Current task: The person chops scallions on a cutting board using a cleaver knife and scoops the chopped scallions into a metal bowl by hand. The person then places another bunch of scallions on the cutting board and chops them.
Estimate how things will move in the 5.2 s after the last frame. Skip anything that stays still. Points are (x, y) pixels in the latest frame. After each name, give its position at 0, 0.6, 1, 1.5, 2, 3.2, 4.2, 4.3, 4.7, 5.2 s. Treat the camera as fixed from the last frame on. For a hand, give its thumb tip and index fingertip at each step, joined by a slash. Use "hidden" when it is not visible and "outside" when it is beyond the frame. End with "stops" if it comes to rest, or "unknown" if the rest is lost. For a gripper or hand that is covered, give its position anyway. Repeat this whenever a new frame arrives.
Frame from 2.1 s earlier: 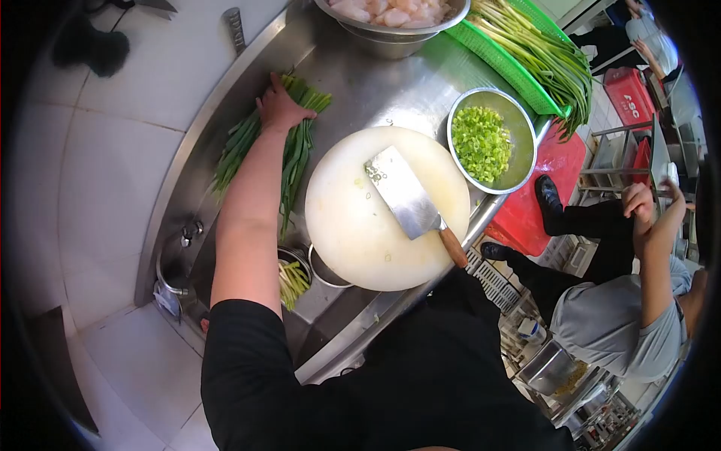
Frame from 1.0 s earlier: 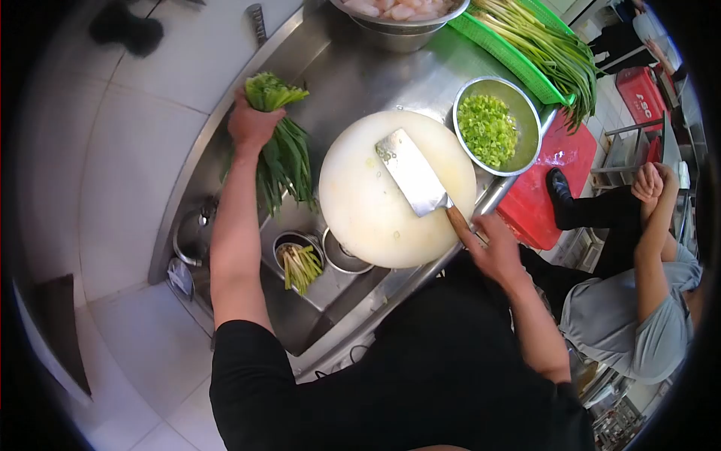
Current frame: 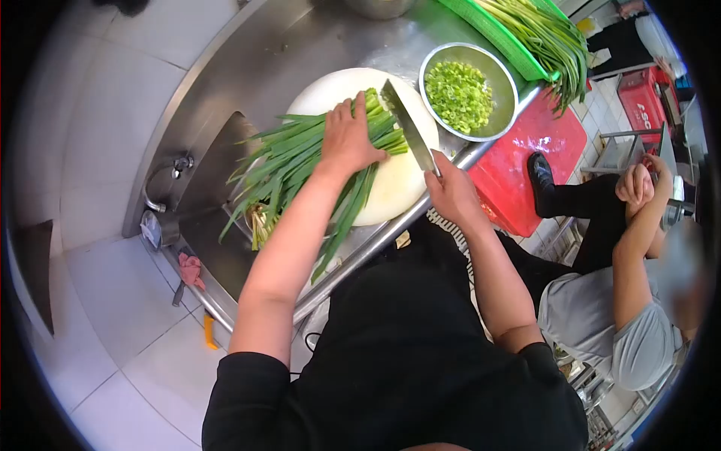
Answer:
bunch of green scallion tops: (315, 152) (322, 163) (320, 163) (322, 165) (308, 176) (308, 174) (307, 182) (306, 179) (308, 179) (315, 175)
cleaver with wooden handle: (413, 135) (403, 118) (402, 114) (397, 97) stops
left hand: (379, 149)/(357, 89) (381, 161)/(344, 92) (382, 175)/(347, 99) (377, 169)/(345, 112) (366, 194)/(336, 128) (362, 107)/(354, 127) (353, 127)/(349, 125) (354, 113)/(346, 107) (367, 131)/(362, 129) (370, 136)/(363, 123)
right hand: (430, 171)/(429, 150) (425, 154)/(423, 137) (427, 145)/(422, 127) (412, 147)/(398, 107) (383, 161)/(355, 121) (379, 163)/(365, 136) (387, 166)/(363, 131) (387, 166)/(368, 136) (382, 162)/(367, 124) (426, 138)/(429, 120)

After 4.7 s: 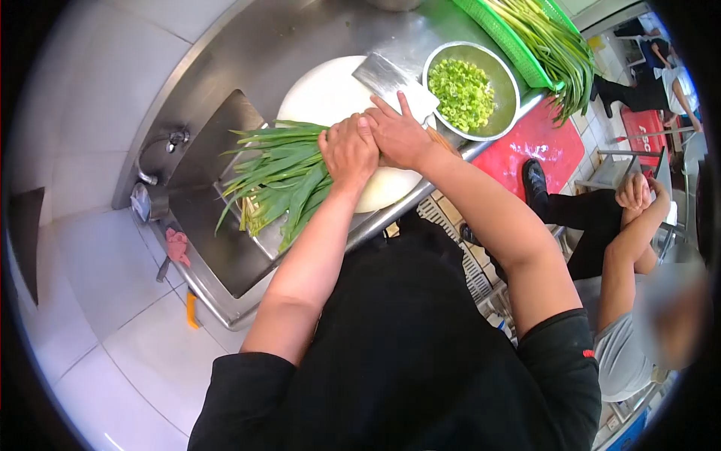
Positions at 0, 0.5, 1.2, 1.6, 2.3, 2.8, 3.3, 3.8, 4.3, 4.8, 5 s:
cleaver with wooden handle: (402, 91) (398, 94) (381, 109) (395, 142) (403, 158) (383, 114) (381, 101) (385, 118) (400, 161) (387, 133) (396, 149)
right hand: (378, 151)/(367, 112) (424, 131)/(429, 114) (402, 144)/(408, 137) (415, 185)/(419, 176) (419, 196)/(426, 181) (406, 146)/(412, 137) (395, 136)/(404, 129) (399, 153)/(409, 144) (414, 198)/(422, 187) (407, 173)/(414, 162) (411, 183)/(419, 174)

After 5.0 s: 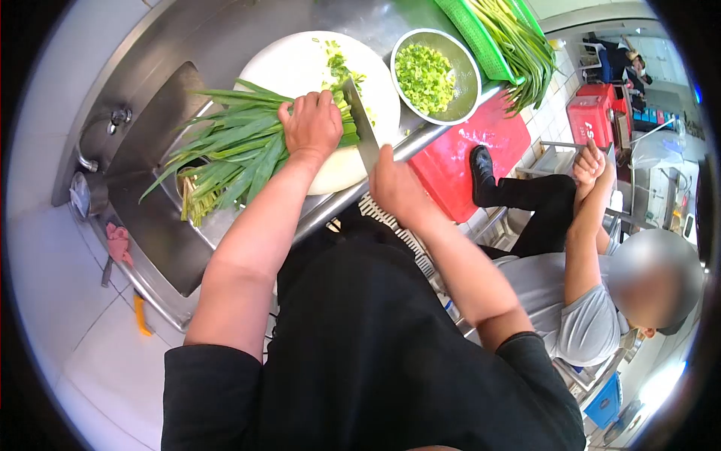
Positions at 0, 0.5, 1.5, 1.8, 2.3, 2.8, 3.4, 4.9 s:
cleaver with wooden handle: (363, 129) (357, 122) (364, 148) (356, 106) (357, 113) (353, 114) (349, 114) (349, 110)
left hand: (332, 103)/(328, 96) (332, 105)/(330, 97) (329, 103)/(325, 99) (326, 102)/(320, 100) (324, 91)/(316, 84) (332, 80)/(302, 59) (300, 108)/(297, 92) (297, 98)/(301, 90)
right hand: (378, 163)/(385, 154) (376, 162)/(383, 150) (374, 186)/(382, 176) (374, 141)/(382, 134) (367, 160)/(373, 150) (367, 157)/(372, 149) (363, 158)/(369, 146) (365, 154)/(372, 139)

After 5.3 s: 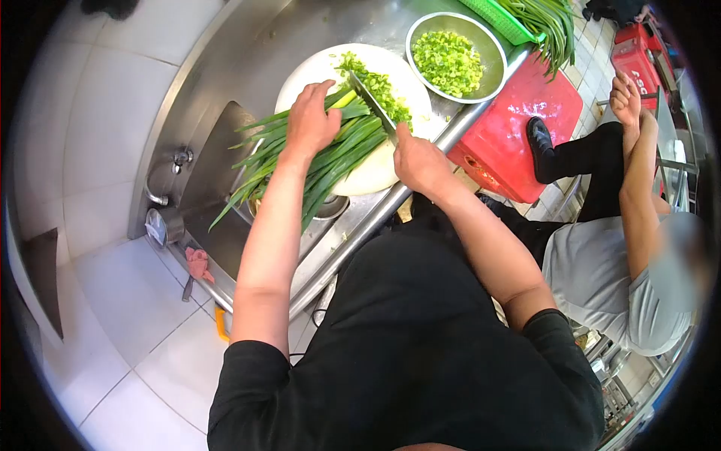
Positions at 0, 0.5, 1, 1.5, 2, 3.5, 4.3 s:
bunch of green scallion tops: (310, 141) (304, 146) (298, 162) (298, 165) stops
cleaver with wooden handle: (375, 107) (370, 106) (368, 103) (365, 112) (363, 111) (382, 131) (385, 138)
left hand: (330, 104)/(332, 80) (352, 103)/(330, 91) (351, 118)/(344, 112) (351, 117)/(345, 114) stops
right hand: (400, 146)/(404, 134) (395, 151)/(397, 137) (398, 150)/(403, 141) (393, 154)/(399, 142) (391, 153)/(394, 140) (405, 162)/(408, 150) (403, 172)/(411, 160)

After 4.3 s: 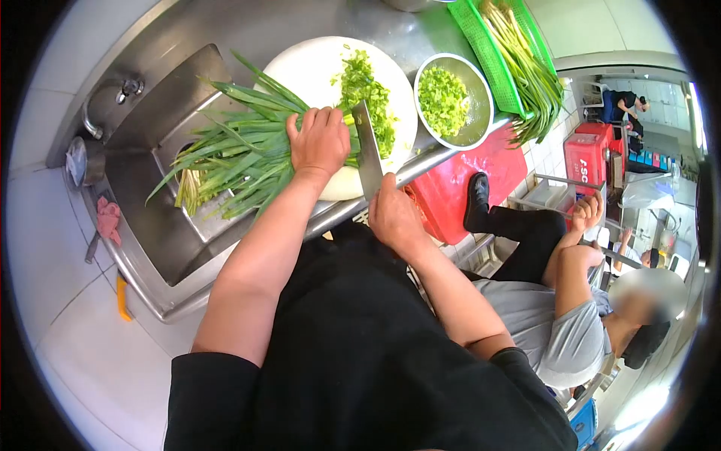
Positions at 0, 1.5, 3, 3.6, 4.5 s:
cleaver with wooden handle: (368, 152) (362, 103) (358, 105) (360, 102) (364, 122)
left hand: (340, 121)/(338, 115) (339, 120)/(334, 112) (343, 123)/(339, 114) (342, 123)/(337, 115) (340, 103)/(335, 96)
right hand: (375, 192)/(386, 183) (370, 143)/(381, 135) (374, 150)/(380, 138) (373, 140)/(381, 129) (381, 170)/(384, 162)

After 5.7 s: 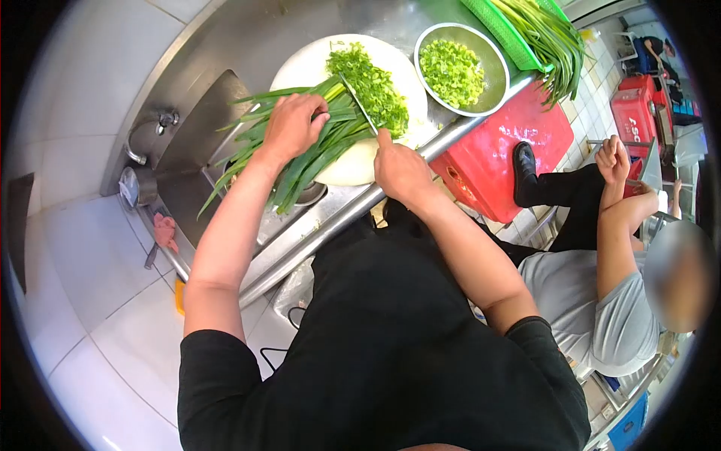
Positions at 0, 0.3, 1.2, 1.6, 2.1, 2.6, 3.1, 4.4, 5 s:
bunch of green scallion tops: (293, 135) (294, 136) (290, 131) (286, 133) (278, 145) (293, 135) (285, 133) (284, 154) (282, 157)
cleaver with wooden handle: (362, 108) (363, 107) (365, 110) (369, 112) (369, 112) (369, 113) (361, 107) (371, 126) (379, 138)
left hand: (325, 115)/(321, 109) (319, 94)/(314, 91) (346, 125)/(341, 117) (353, 152)/(349, 141) (247, 120)/(249, 111) (328, 95)/(322, 82) (327, 88)/(309, 82) (339, 114)/(333, 104) (339, 114)/(333, 105)
right hand: (384, 153)/(386, 141) (384, 151)/(388, 140) (389, 147)/(392, 138) (390, 146)/(395, 135) (391, 146)/(396, 132) (392, 146)/(395, 138) (382, 151)/(385, 142) (392, 160)/(397, 150) (397, 171)/(403, 158)

